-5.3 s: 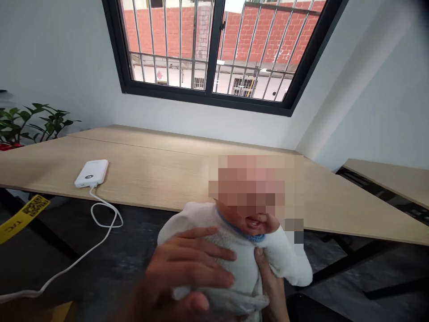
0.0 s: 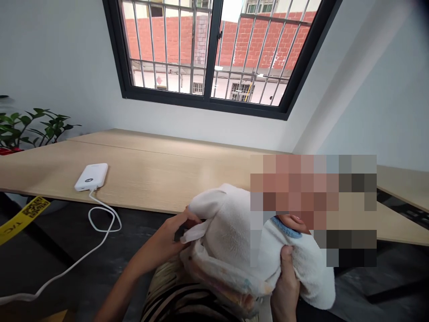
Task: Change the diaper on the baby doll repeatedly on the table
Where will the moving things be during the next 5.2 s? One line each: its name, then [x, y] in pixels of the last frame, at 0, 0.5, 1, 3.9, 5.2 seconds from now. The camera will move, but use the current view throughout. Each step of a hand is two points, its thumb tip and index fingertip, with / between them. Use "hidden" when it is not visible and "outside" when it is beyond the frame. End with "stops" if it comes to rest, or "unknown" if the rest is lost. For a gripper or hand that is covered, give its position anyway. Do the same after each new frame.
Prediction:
baby doll in white outfit: [247, 240] [247, 242] [248, 240] hidden [326, 204]
white disposable diaper: [225, 279] [221, 280] [222, 280] [205, 295] [217, 283]
left hand: [195, 237]/[201, 228] [185, 223]/[192, 218] [198, 237]/[206, 228] [190, 288]/[207, 259] [206, 283]/[216, 288]

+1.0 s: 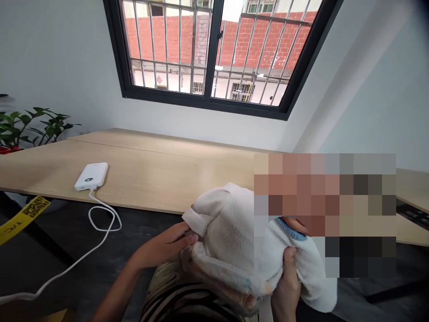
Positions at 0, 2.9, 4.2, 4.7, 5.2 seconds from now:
baby doll in white outfit: [248, 240] hidden [327, 204] [345, 202] [301, 202]
white disposable diaper: [223, 279] [206, 295] [217, 282] [215, 270] [214, 261]
left hand: [198, 237]/[206, 227] [190, 288]/[208, 259] [206, 282]/[217, 287] unknown

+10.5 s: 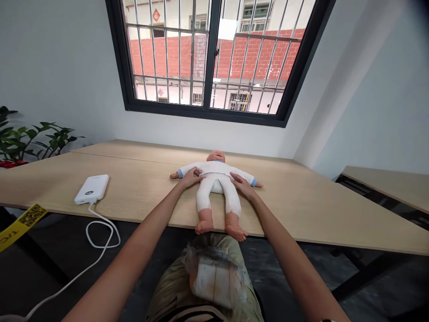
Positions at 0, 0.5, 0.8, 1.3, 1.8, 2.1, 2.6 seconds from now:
right hand: [231, 180]/[229, 174] [235, 180]/[236, 181] [237, 178]/[238, 178] [237, 179]/[240, 178] [234, 181]/[231, 179] stops

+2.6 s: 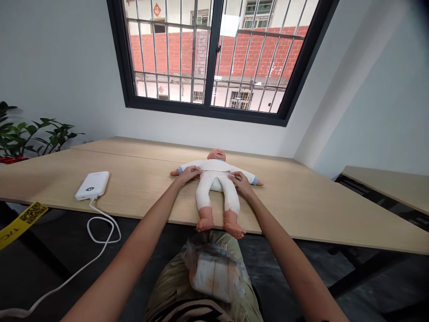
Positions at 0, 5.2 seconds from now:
white disposable diaper: [215, 272] [288, 253]
left hand: [204, 172]/[200, 173] [222, 272]/[235, 274]
right hand: [230, 176]/[231, 175] [285, 235]/[282, 234]

